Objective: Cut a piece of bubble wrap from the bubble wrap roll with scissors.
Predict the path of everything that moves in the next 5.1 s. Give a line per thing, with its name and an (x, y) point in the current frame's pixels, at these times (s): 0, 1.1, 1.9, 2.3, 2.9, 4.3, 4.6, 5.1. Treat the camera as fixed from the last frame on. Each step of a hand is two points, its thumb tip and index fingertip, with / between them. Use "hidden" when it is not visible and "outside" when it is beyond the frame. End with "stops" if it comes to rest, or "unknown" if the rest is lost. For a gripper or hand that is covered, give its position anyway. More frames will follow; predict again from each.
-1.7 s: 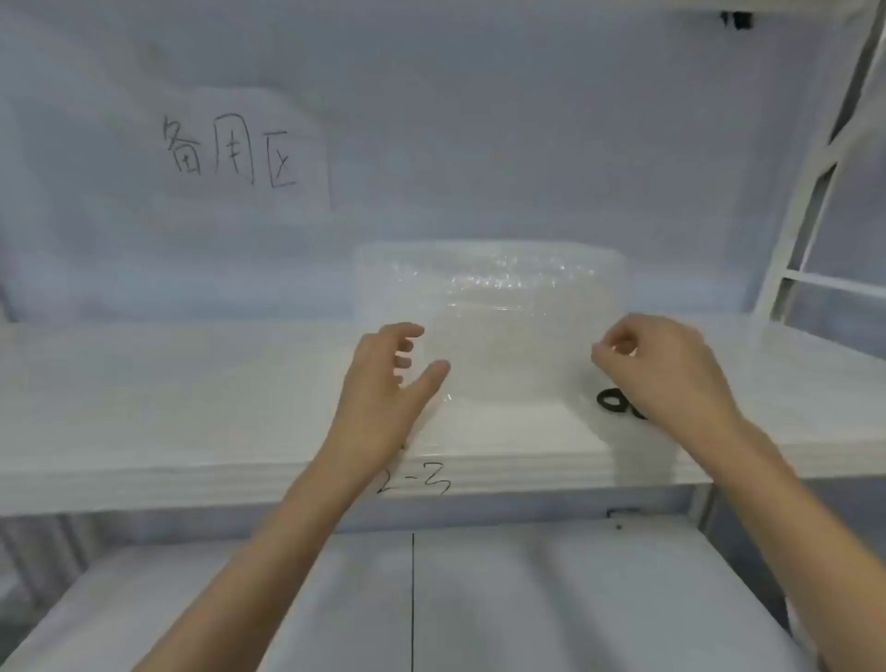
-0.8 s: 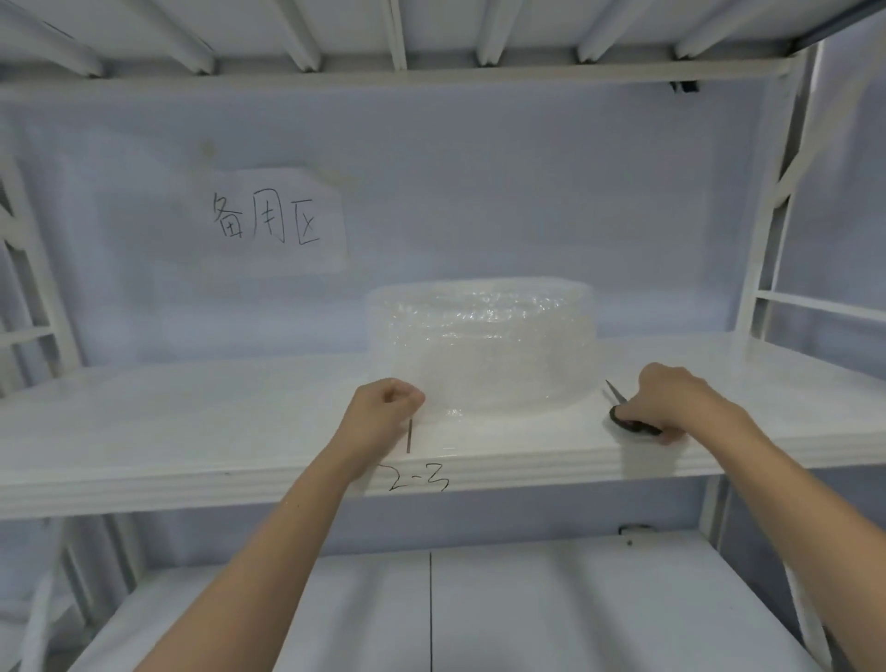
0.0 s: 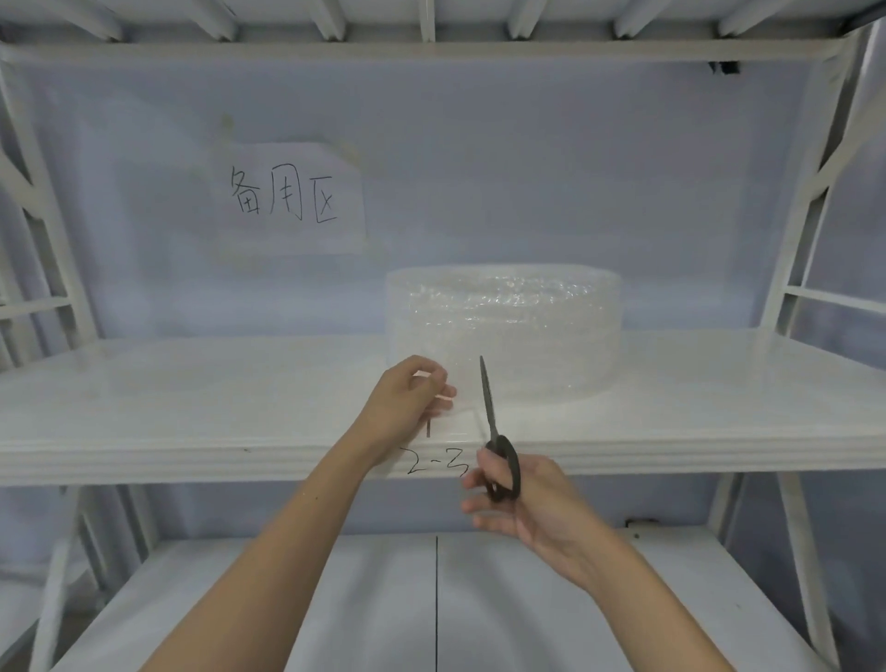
black-handled scissors: (496, 441) (501, 490) (468, 455) (463, 455) (465, 452) (453, 424) (452, 425) (454, 414)
left hand: (443, 374)/(446, 380) (447, 378)/(452, 389) (437, 407)/(439, 419) (437, 405)/(438, 415) (435, 402)/(438, 411) (442, 431)/(440, 437) (426, 375)/(427, 394) (433, 384)/(436, 400)
right hand: (470, 457)/(469, 475) (487, 494)/(507, 548) (456, 456)/(466, 504) (447, 459)/(463, 503) (451, 455)/(465, 500) (437, 422)/(436, 463) (439, 427)/(455, 471) (443, 417)/(456, 464)

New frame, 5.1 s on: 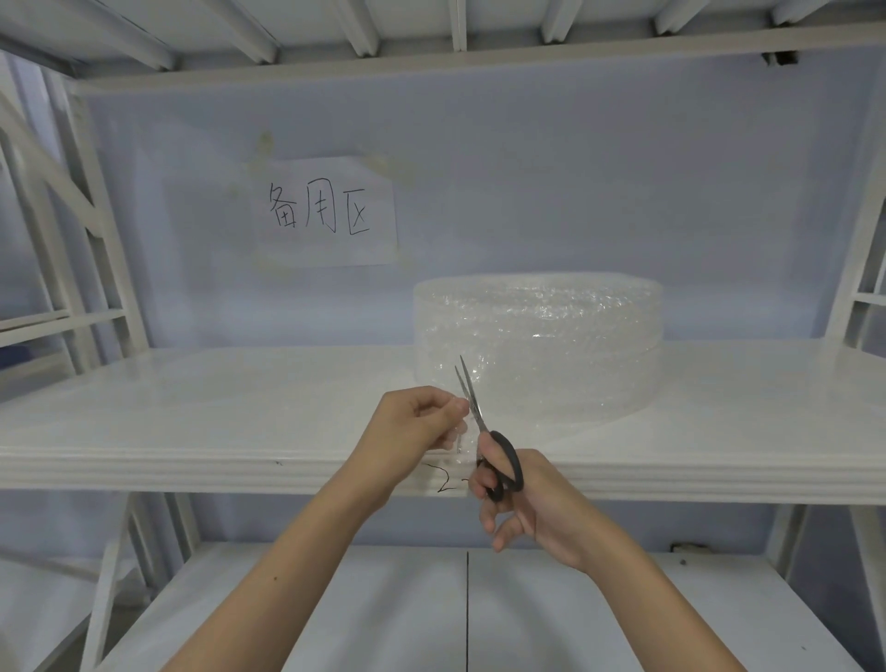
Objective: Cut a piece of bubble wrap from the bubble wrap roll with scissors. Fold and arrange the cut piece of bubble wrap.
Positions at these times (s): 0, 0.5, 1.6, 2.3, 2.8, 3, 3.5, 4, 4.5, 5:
black-handled scissors: (486, 435) (483, 419) (482, 413) (477, 398) (472, 385) (459, 385) (575, 361) (664, 404) (652, 411) (642, 418)
small piece of clear bubble wrap: hidden hidden hidden hidden (443, 426) (424, 420) (389, 410) (425, 407) (396, 402) (327, 382)
left hand: (464, 401)/(467, 418) (465, 404)/(468, 422) (450, 370)/(460, 393) (458, 398)/(461, 407) (451, 404)/(455, 415) (430, 404)/(434, 418) (393, 392)/(401, 401) (425, 390)/(433, 398) (398, 380)/(407, 389) (334, 362)/(342, 369)
right hand: (474, 438)/(488, 487) (467, 415)/(479, 475) (465, 416)/(483, 466) (460, 397)/(478, 449) (454, 380)/(472, 431) (433, 384)/(450, 439) (539, 372)/(545, 388) (657, 405)/(685, 430) (594, 362)/(614, 393) (349, 388)/(348, 387)

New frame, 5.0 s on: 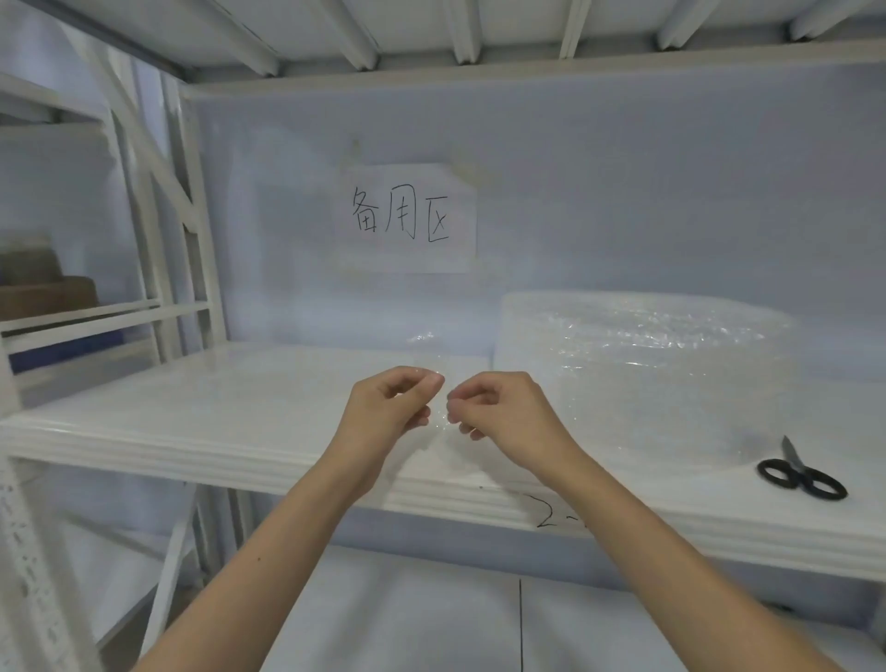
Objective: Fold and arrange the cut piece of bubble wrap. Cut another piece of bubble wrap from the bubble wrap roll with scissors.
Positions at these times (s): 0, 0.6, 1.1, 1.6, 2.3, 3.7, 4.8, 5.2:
black-handled scissors: (799, 472) (799, 472) (799, 472) (799, 472) (799, 472) (799, 472) (782, 462) (719, 531)
small piece of clear bubble wrap: (439, 399) (415, 413) (417, 421) (417, 400) (377, 397) (349, 413) stops
left hand: (438, 377)/(444, 384) (406, 406)/(422, 380) (394, 418)/(423, 389) (414, 406)/(415, 412) (358, 404)/(359, 402) (573, 434)/(561, 420) (614, 471)/(617, 466) (608, 460)/(608, 478)
right hand: (453, 406)/(449, 404) (423, 387)/(419, 387) (422, 387)/(416, 393) (429, 370)/(425, 371) (391, 379)/(393, 378) (801, 445)/(826, 482) (773, 458)/(774, 470) (679, 564)/(681, 577)

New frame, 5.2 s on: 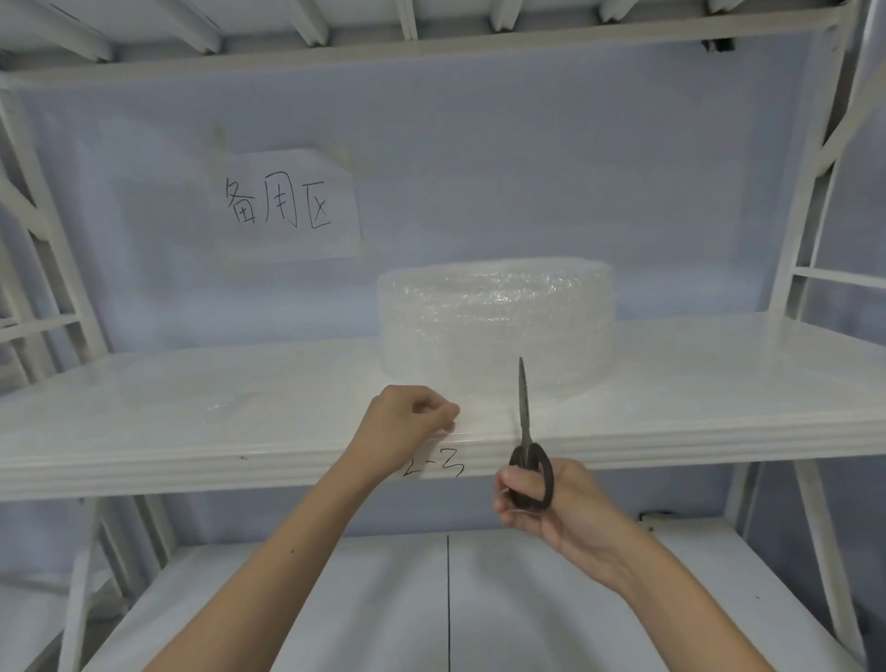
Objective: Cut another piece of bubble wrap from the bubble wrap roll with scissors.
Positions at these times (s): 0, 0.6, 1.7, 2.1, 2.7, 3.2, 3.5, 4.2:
black-handled scissors: (527, 446) (504, 498) (496, 451) (489, 439) (484, 432) (484, 432) (484, 432) (478, 421)
left hand: (453, 406)/(455, 422) (456, 400)/(463, 412) (463, 406)/(467, 418) (464, 421)/(467, 432) (440, 392)/(448, 406) (429, 354)/(451, 387) (447, 378)/(452, 390) (455, 388)/(459, 399)
right hand: (495, 478)/(499, 488) (489, 504)/(510, 558) (482, 456)/(509, 498) (476, 443)/(499, 485) (472, 438)/(492, 478) (472, 441)/(493, 480) (472, 440)/(494, 478) (463, 434)/(488, 468)

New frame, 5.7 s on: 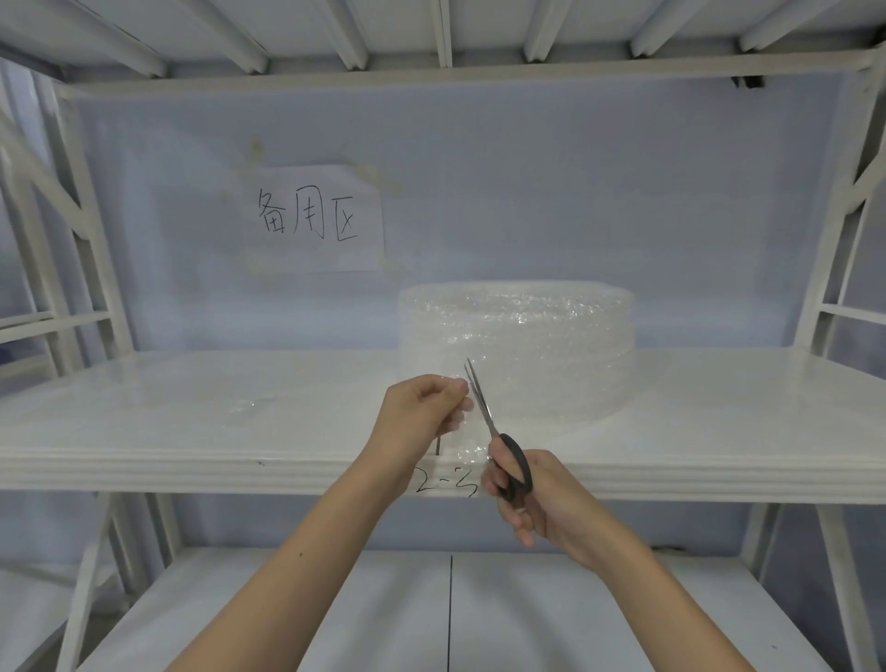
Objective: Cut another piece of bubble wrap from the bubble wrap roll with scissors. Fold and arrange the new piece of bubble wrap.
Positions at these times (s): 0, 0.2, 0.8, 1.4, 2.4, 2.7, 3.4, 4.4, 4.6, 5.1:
black-handled scissors: (496, 438) (497, 439) (489, 419) (483, 395) (633, 420) (621, 426) stops
small piece of clear bubble wrap: hidden hidden hidden (461, 442) (446, 422) (436, 424) (371, 417) (364, 419) (367, 414) (358, 405)
left hand: (462, 381)/(470, 396) (462, 383)/(470, 401) (468, 387)/(474, 404) (471, 407)/(473, 425) (452, 403)/(461, 415) (441, 400)/(448, 414) (364, 389)/(372, 375) (339, 414)/(366, 403) (363, 408)/(352, 412) (357, 413)/(363, 428)
right hand: (478, 443)/(501, 487) (479, 444)/(499, 491) (473, 416)/(482, 469) (467, 390)/(489, 441) (643, 400)/(652, 431) (638, 394)/(655, 415) (384, 412)/(380, 416) (378, 382)/(374, 386) (381, 377)/(376, 379) (369, 373)/(370, 375)

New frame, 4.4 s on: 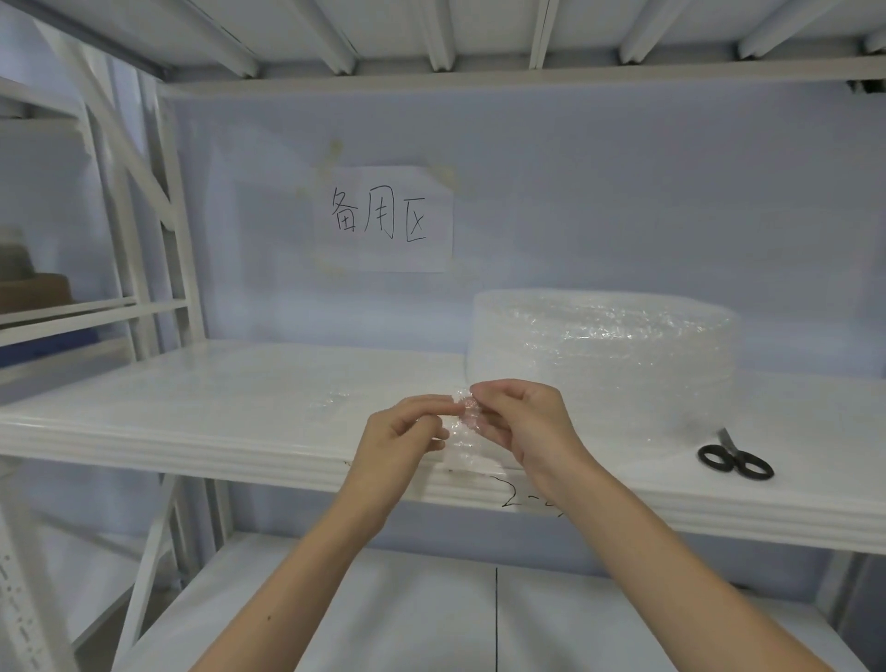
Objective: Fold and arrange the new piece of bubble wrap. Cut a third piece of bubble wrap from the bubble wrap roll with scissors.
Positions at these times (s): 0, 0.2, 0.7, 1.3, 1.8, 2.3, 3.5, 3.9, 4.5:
black-handled scissors: (734, 457) (734, 457) (734, 457) (734, 457) (734, 457) (734, 457) (777, 472) (823, 499) (674, 548)
small piece of clear bubble wrap: (465, 428) (467, 423) (457, 413) (407, 395) (362, 396) (375, 402) stops
left hand: (434, 421)/(466, 412) (460, 416)/(445, 419) (450, 420)/(453, 436) (392, 412)/(391, 408) (318, 397)/(327, 401) (331, 396)/(350, 391) (595, 439)/(599, 445) (611, 453)/(614, 459) (590, 432)/(596, 445)
right hand: (474, 391)/(468, 394) (477, 385)/(471, 387) (466, 381)/(463, 382) (422, 385)/(422, 377) (382, 385)/(385, 386) (422, 374)/(412, 385) (766, 472)/(800, 465) (834, 527)/(814, 530) (679, 562)/(677, 621)

